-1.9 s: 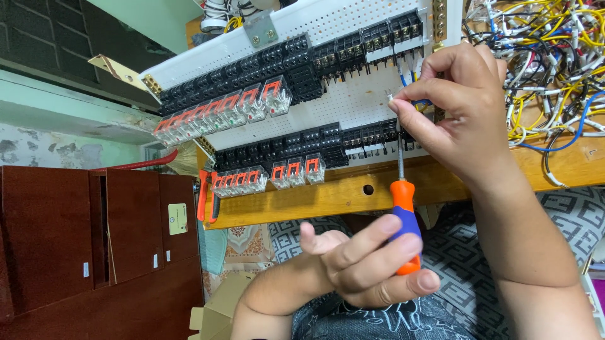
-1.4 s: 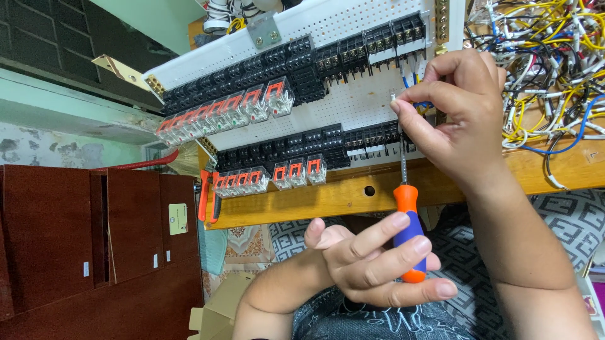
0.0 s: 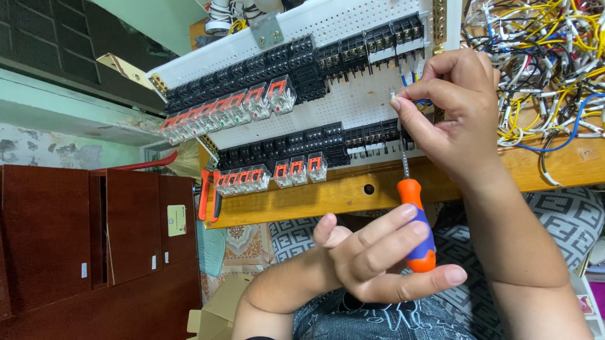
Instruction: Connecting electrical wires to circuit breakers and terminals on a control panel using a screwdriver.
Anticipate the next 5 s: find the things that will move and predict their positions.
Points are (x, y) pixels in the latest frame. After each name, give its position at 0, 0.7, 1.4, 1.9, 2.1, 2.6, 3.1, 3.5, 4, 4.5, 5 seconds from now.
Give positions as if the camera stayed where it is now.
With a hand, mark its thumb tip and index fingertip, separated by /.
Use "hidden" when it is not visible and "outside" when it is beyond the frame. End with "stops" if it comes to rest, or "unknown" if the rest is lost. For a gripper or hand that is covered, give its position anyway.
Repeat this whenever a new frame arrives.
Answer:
orange and blue screwdriver: (410, 195) (407, 192) (390, 206) (401, 264) (366, 231) (271, 187) (321, 150) (354, 131) (379, 151) (372, 154) (304, 252)
short yellow wire with white ends: (397, 104) (396, 101) (393, 101) (392, 93) (390, 90) (397, 90) (400, 97) hidden hidden hidden (392, 71)
left hand: (434, 273)/(462, 274) (422, 246)/(455, 266) (396, 247)/(428, 244) (415, 278)/(453, 303) (372, 251)/(393, 286) (275, 209)/(254, 209) (323, 168)/(314, 162) (358, 155)/(372, 151) (397, 169)/(410, 159) (391, 185)/(380, 170) (307, 283)/(280, 270)
right hand: (394, 97)/(400, 99) (395, 96)/(399, 97) (392, 103)/(397, 103) (388, 95)/(397, 94) (389, 93)/(397, 90) (386, 87)/(392, 90) (388, 82)/(392, 91) (388, 79)/(394, 86) (387, 88)/(400, 79) (391, 88)/(399, 86) (397, 78)/(399, 88)

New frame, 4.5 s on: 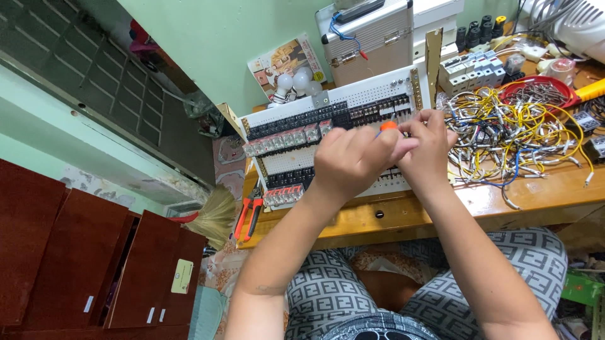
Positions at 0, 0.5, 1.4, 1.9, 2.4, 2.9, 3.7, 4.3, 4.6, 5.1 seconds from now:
orange and blue screwdriver: (389, 127) (348, 191) (342, 206) (339, 211) (342, 213) (342, 217) (345, 219) (349, 220) (349, 221) (345, 147)
short yellow wire with white ends: hidden (396, 123) (393, 128) (391, 135) (394, 129) (396, 129) (395, 127) (394, 127) (392, 125) (390, 122)
left hand: (399, 143)/(393, 138) (349, 211)/(331, 205) (339, 221)/(326, 216) (336, 225)/(322, 222) (337, 228)/(323, 225) (337, 230)/(325, 227) (338, 232)/(326, 229) (343, 232)/(331, 229) (341, 232)/(328, 230) (343, 166)/(318, 157)
right hand: (396, 136)/(401, 134) (400, 127)/(401, 132) (397, 128)/(402, 131) (392, 134)/(399, 137) (395, 132)/(393, 131) (399, 132)/(394, 133) (397, 128)/(393, 131) (398, 128)/(393, 130) (395, 128)/(392, 128) (394, 124)/(390, 124)

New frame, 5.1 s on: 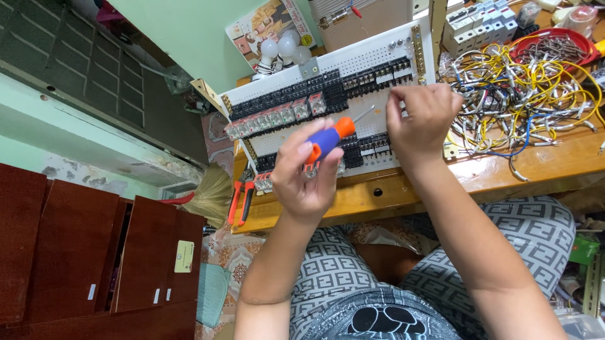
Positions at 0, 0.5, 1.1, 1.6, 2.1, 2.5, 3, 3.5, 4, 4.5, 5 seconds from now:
orange and blue screwdriver: (342, 128) (372, 92) (392, 91) (389, 93) hidden hidden hidden hidden hidden hidden (392, 105)
left hand: (341, 150)/(310, 142) (374, 111)/(353, 97) (394, 113)/(408, 98) (388, 107)/(413, 84) (399, 109)/(418, 76) (399, 109)/(423, 80) (394, 117)/(421, 90) (398, 115)/(422, 91) (407, 120)/(429, 88) (395, 114)/(419, 87) (391, 114)/(421, 94)
right hand: (397, 92)/(392, 93) (397, 91)/(404, 72) (402, 88)/(391, 64) (392, 87)/(390, 63) (400, 84)/(399, 95) (394, 85)/(392, 66) (396, 84)/(391, 69) (396, 84)/(394, 66) (395, 83)/(396, 74) (393, 85)/(392, 67) (397, 86)/(395, 66)

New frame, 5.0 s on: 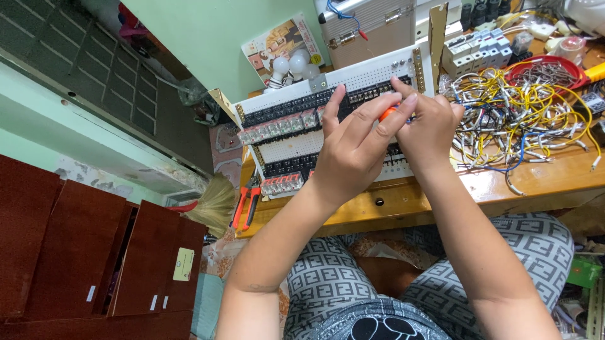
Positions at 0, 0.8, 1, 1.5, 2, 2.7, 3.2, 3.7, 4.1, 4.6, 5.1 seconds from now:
orange and blue screwdriver: (389, 113) (399, 119) (392, 127) (390, 166) (399, 175) (401, 175) (402, 167) (397, 189) (383, 199) (387, 191) (388, 190)
long blue wire: (521, 160) (521, 160) (521, 160) (521, 160) (521, 160) (521, 160) (521, 160) (521, 160) (523, 157) (538, 130) (547, 116)
left hand: (388, 122)/(414, 103) (405, 133)/(421, 136) (391, 158)/(377, 150) (392, 203)/(388, 202) (406, 232)/(420, 225) (412, 214)/(425, 218) (427, 200)/(419, 196) (405, 236)/(382, 220) (378, 214)/(366, 210) (388, 204)/(387, 199) (388, 202)/(387, 198)
right hand: (395, 101)/(393, 83) (407, 122)/(410, 117) (412, 118)/(415, 119) (418, 130)/(425, 122) (417, 137)/(429, 121) (415, 138)/(427, 122) (438, 143)/(450, 130) (583, 167)/(588, 161) (523, 165)/(530, 170) (546, 128)/(551, 128) (545, 142)/(551, 139)

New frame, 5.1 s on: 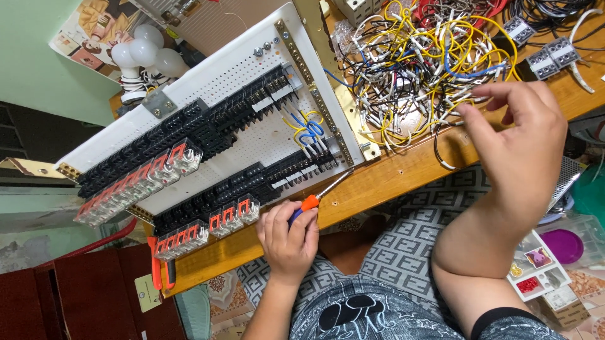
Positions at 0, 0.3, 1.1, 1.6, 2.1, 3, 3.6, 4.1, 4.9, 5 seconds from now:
short yellow wire with white ends: hidden (422, 127) (439, 76) (320, 243) (303, 228) (302, 236) (312, 229) (317, 217) (288, 144) (288, 146)
left hand: (315, 215)/(311, 211) (314, 215)/(311, 211) (311, 216)/(310, 210) (309, 265)/(306, 236) (305, 244)/(307, 243) (294, 250)/(275, 243) (307, 236)/(307, 225) (329, 229)/(328, 227) (288, 152)/(287, 140) (288, 153)/(285, 140)
right hand: (466, 105)/(472, 99) (433, 124)/(432, 117) (460, 78)/(466, 78) (335, 229)/(336, 220) (317, 247)/(295, 227) (307, 247)/(301, 243) (328, 233)/(310, 210) (318, 210)/(315, 209) (287, 142)/(288, 140) (286, 142)/(286, 140)

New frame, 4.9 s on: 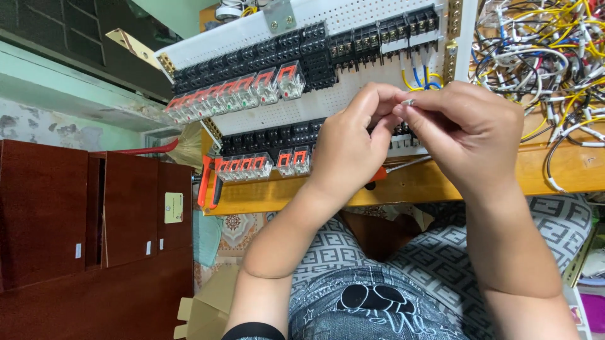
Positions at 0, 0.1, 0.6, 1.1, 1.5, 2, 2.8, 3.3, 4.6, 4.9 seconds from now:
orange and blue screwdriver: (380, 174) (380, 174) (380, 174) (380, 174) (385, 172) (361, 197) (380, 183) (398, 191) stops
short yellow wire with white ends: (402, 107) (399, 109) (393, 116) (394, 116) (405, 111) (408, 110) (405, 105) stops
left hand: (395, 116)/(402, 103) (393, 117)/(398, 102) (386, 121)/(394, 108) (384, 123)/(395, 108) (375, 185)/(376, 169) (343, 230)/(334, 207) (379, 245)/(364, 226) (405, 251)/(416, 271) (410, 259)/(422, 261) (410, 254)/(430, 264)
right hand: (402, 105)/(405, 103) (399, 104)/(401, 101) (392, 114)/(397, 109) (394, 113)/(398, 110) (400, 111)/(404, 108) (403, 109)/(403, 109) (401, 106)/(403, 105) stops

